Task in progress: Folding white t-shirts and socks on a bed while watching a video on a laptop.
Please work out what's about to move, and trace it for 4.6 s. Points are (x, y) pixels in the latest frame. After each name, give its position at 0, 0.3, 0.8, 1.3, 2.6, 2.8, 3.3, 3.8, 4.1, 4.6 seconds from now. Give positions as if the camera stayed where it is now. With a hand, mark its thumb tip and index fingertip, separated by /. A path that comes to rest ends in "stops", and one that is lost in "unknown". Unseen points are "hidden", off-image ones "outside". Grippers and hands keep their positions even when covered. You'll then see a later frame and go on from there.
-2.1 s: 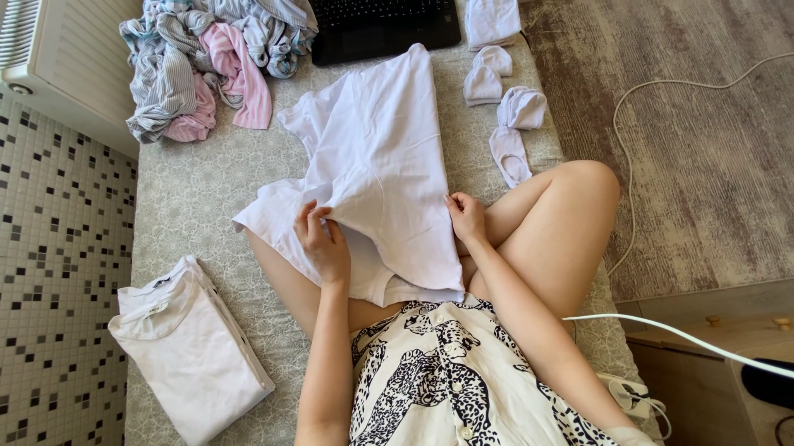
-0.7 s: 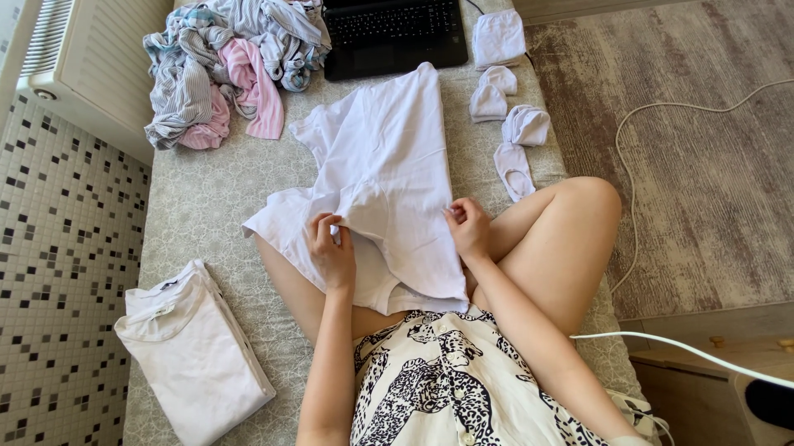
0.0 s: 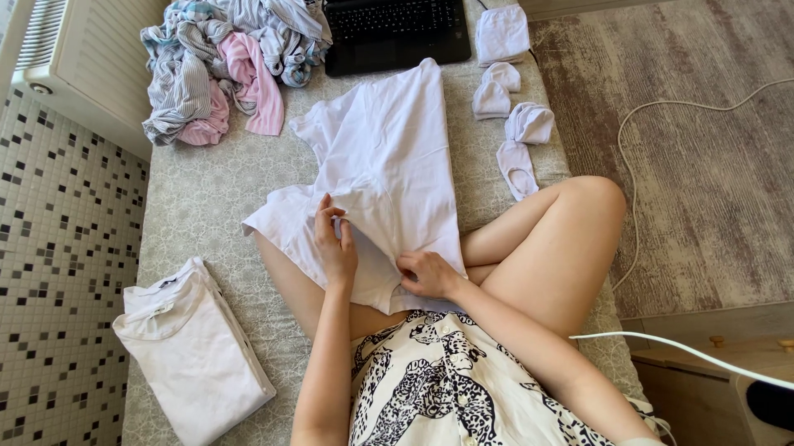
left hand: (341, 220)/(341, 212) (342, 211)/(335, 213) (342, 182)/(330, 172) (390, 146)/(377, 152) (367, 200)/(358, 177) (389, 193)/(382, 172) (433, 225)/(418, 182) (398, 250)/(391, 216) (395, 253)/(404, 232) (406, 251)/(409, 232)
right hand: (403, 278)/(407, 271) (404, 237)/(408, 235) (398, 189)/(413, 156) (400, 192)/(409, 158) (395, 232)/(386, 204) (398, 241)/(387, 216) (406, 261)/(410, 259) (441, 242)/(441, 235) (440, 225)/(445, 217) (440, 233)/(448, 223)

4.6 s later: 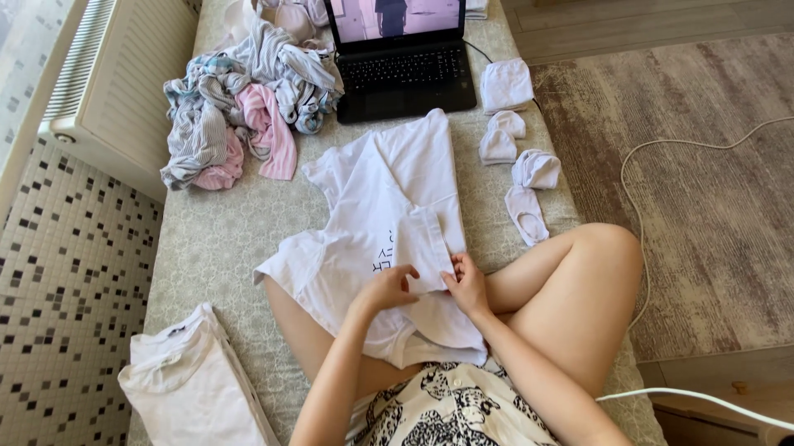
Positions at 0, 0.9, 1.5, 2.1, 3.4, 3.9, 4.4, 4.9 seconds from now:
white t-shirt with black lettering: (382, 242) (392, 223) (397, 211) (384, 217) (382, 243) (380, 240) (380, 240) (384, 230)
left hand: (408, 290)/(411, 271) (386, 137)/(378, 138) (396, 116)/(387, 107) (410, 213)/(392, 188) (398, 304)/(400, 290) (399, 300)/(400, 295) (371, 293)/(360, 281) (297, 279)/(295, 291)
right hand: (442, 271)/(449, 260) (438, 254)/(440, 236) (444, 249)/(436, 234) (439, 256)/(442, 235) (444, 265)/(445, 248) (443, 262)/(444, 248) (451, 264)/(447, 245) (471, 242)/(466, 234)

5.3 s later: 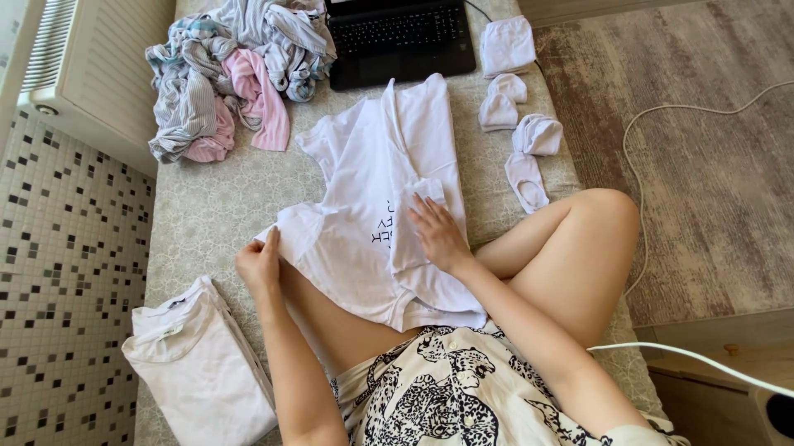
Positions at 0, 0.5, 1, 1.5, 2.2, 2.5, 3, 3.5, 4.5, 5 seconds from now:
white t-shirt with black lettering: (382, 207) (400, 197) (425, 192) (429, 186) (429, 195) (426, 206) (416, 195) (414, 186) (435, 179) (434, 169)
left hand: (269, 226)/(274, 249) (365, 196)/(367, 203) (519, 227)/(507, 235) (526, 221)/(511, 228) (495, 235)/(492, 239) (403, 198)/(397, 199) (362, 177)/(356, 173) (374, 149)/(365, 126) (382, 131)/(369, 113) (374, 106)/(377, 94)
right hand: (419, 231)/(411, 208) (413, 245)/(398, 224) (425, 249)/(430, 242) (498, 254)/(490, 248) (466, 306)/(457, 301) (452, 262)/(445, 256) (402, 193)/(397, 175) (378, 143)/(370, 117) (444, 97)/(449, 71) (445, 97)/(447, 74)

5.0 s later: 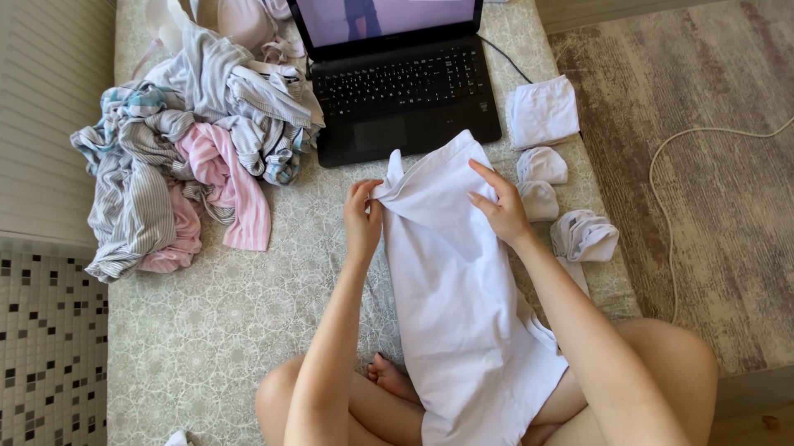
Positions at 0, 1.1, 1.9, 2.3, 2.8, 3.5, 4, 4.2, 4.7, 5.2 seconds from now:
white t-shirt with black lettering: (457, 287) (448, 279) (447, 276) (446, 279) (444, 279) (442, 291) (442, 305) (433, 316) stops
left hand: (375, 197)/(377, 181) (371, 180)/(372, 172) (381, 172)/(376, 171) (361, 152)/(367, 158) (362, 148)/(369, 147) (368, 157)/(357, 146) (364, 275)/(366, 279) (368, 307)/(368, 315) (380, 332)/(376, 337) (386, 334)/(378, 340)
right hand: (468, 196)/(470, 163) (484, 185)/(489, 149) (489, 179)/(495, 145) (497, 178)/(501, 149) (495, 177)/(497, 151) (485, 186)/(491, 155) (486, 242)/(485, 234) (485, 272)/(474, 272) (482, 319)/(500, 285) (505, 331)/(511, 307)

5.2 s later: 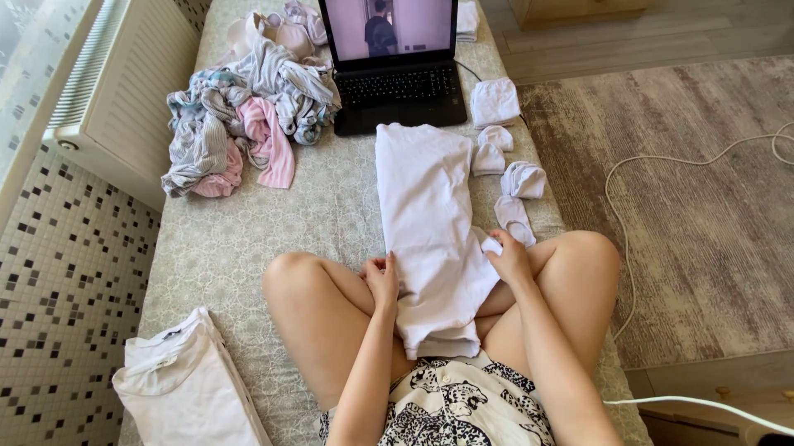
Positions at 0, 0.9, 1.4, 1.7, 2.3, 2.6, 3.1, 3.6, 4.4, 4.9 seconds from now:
white t-shirt with black lettering: (432, 240) (438, 228) (443, 225) (440, 235) (435, 224) (436, 215) (444, 202) (435, 198) (444, 188) (440, 206)
left hand: (391, 254)/(384, 263) (405, 258)/(387, 256) (435, 344)/(431, 314) (432, 351)/(432, 332) (474, 172)/(465, 147) (462, 142)/(456, 128) (457, 108)/(449, 111) (413, 109)/(418, 117) (417, 165)/(417, 160) (407, 238)/(432, 241)
right hand: (486, 252)/(491, 233) (524, 237)/(536, 222) (522, 237)/(534, 223) (518, 241)/(530, 226) (505, 238)/(516, 222) (502, 239)/(511, 224) (491, 232)/(498, 215) (450, 250)/(453, 227) (442, 251)/(444, 228) (437, 262)/(438, 229)

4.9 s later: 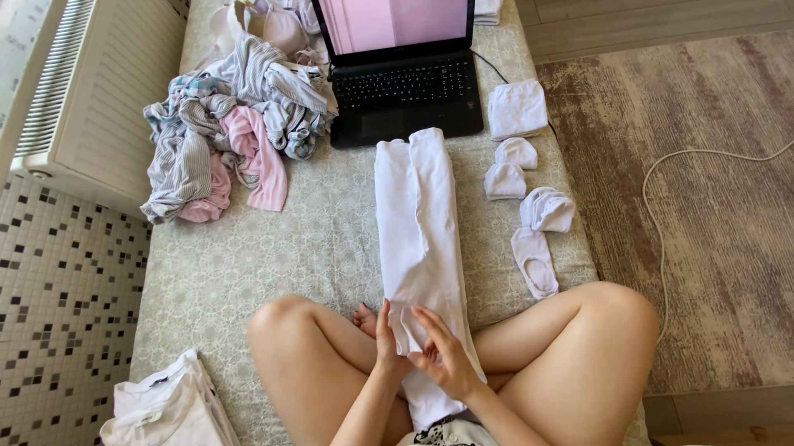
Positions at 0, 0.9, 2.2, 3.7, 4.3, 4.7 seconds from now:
left hand: (385, 304)/(415, 304) (381, 316)/(365, 292) (405, 427)/(408, 413) (443, 395)/(437, 373) (427, 364)/(431, 355) (427, 360)/(430, 351)
right hand: (411, 358)/(415, 310) (452, 372)/(461, 342) (470, 373)/(475, 366) (456, 353)/(469, 351) (449, 296)/(457, 295) (447, 293)/(455, 296)

